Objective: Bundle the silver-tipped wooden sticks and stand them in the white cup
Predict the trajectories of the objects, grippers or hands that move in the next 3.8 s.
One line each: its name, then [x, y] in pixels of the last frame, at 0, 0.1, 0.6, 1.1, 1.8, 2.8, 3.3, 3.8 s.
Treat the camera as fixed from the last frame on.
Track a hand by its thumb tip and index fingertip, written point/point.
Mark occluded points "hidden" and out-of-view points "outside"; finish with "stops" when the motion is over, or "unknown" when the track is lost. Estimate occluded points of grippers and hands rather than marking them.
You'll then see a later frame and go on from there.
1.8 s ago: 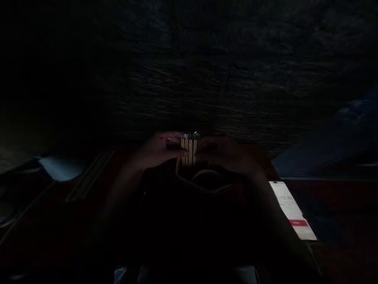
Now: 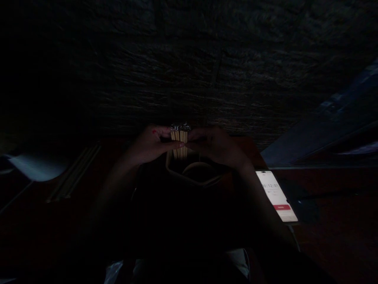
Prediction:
left hand: [185, 145]/[188, 137] [186, 145]/[188, 137] [184, 146]/[188, 133] [179, 144]/[181, 130] [176, 147]/[179, 133] [181, 141]/[181, 134] unknown

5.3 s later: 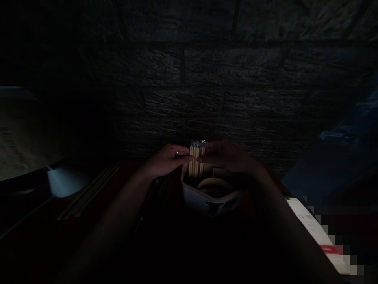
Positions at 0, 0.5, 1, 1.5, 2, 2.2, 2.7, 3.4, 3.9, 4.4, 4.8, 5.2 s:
left hand: [196, 159]/[199, 161] [200, 164]/[203, 156] [200, 164]/[203, 158] [200, 162]/[203, 155] [198, 160]/[200, 155] [199, 161]/[201, 155] [194, 163]/[196, 159] [195, 157]/[193, 158] [195, 156]/[193, 158] [196, 159]/[193, 160] [198, 163]/[198, 156] [191, 166]/[192, 160]
right hand: [199, 161]/[193, 158] [202, 160]/[196, 156] [206, 162]/[200, 159] [207, 158]/[201, 153] [201, 156]/[197, 151] [201, 157]/[201, 157] [197, 157]/[199, 159] [198, 157]/[196, 157] [198, 158]/[195, 158] [198, 161]/[195, 159] [198, 166]/[190, 154] [193, 170]/[190, 159]

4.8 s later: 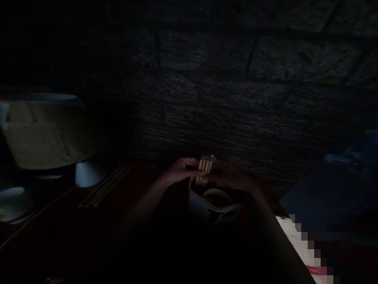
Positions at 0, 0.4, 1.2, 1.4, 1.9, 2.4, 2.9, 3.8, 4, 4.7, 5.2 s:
white angular cup with dark markings: [214, 202] [214, 202] [214, 202] [214, 202] [214, 202] [218, 201] [211, 194] stops
left hand: [205, 174]/[205, 168] [199, 176]/[199, 170] [199, 176]/[200, 170] [200, 176]/[201, 171] [197, 176]/[196, 165] unknown
right hand: [206, 177]/[200, 165] [201, 180]/[198, 169] [206, 180]/[201, 176] [206, 181]/[199, 174] [211, 181]/[203, 173] [210, 183]/[201, 171] [210, 173]/[211, 162] [213, 169]/[212, 170] [211, 166]/[210, 167] [206, 163]/[204, 164] [205, 167]/[202, 166]

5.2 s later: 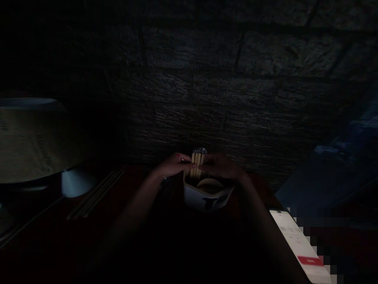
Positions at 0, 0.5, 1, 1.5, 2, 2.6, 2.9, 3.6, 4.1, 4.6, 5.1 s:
white angular cup with dark markings: [207, 192] [207, 192] [208, 197] [209, 201] [211, 197] stops
left hand: [197, 168]/[195, 171] [194, 171]/[190, 160] [197, 195]/[195, 179] [194, 191]/[194, 178] [196, 162]/[195, 156] [198, 164]/[198, 163] [198, 165]/[198, 163] [194, 160]/[195, 160] [195, 162]/[196, 162] stops
right hand: [199, 169]/[196, 168] [206, 167]/[206, 160] [206, 187]/[203, 177] [207, 186]/[204, 177] [204, 167]/[204, 161] [200, 163]/[198, 164] [200, 162]/[196, 160] [199, 162]/[197, 160] stops

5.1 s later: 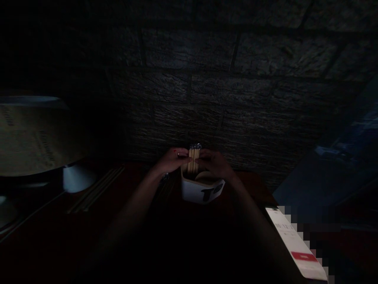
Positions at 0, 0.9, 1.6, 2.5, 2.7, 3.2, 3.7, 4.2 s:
bundle of silver-tipped wooden sticks: [194, 159] [194, 162] [212, 155] [213, 168] [206, 172] [204, 171] [205, 169] [202, 166]
white angular cup with dark markings: [202, 185] [202, 185] [202, 185] [202, 185] [202, 185] [205, 193] [205, 191] [202, 188]
left hand: [193, 160]/[193, 158] [195, 168]/[198, 166] [211, 162]/[212, 159] [210, 173]/[210, 162] [208, 175]/[211, 169] [207, 172]/[207, 172] [204, 182]/[207, 178] [203, 171]/[206, 167]
right hand: [196, 161]/[194, 156] [197, 162]/[194, 158] [222, 160]/[219, 152] [219, 161]/[217, 156] [217, 168]/[211, 161] [204, 178]/[201, 171] [205, 179]/[201, 175] [202, 171]/[197, 162]

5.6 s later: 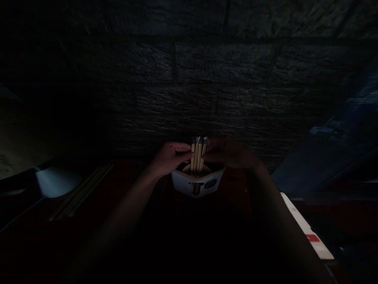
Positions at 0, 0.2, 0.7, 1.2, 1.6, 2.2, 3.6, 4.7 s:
right hand: [204, 158]/[199, 154] [204, 159]/[197, 156] [202, 159]/[197, 159] [201, 162]/[197, 160] [201, 163]/[200, 163] [202, 162]/[199, 163] [200, 161]/[196, 159] [198, 162]/[195, 162]

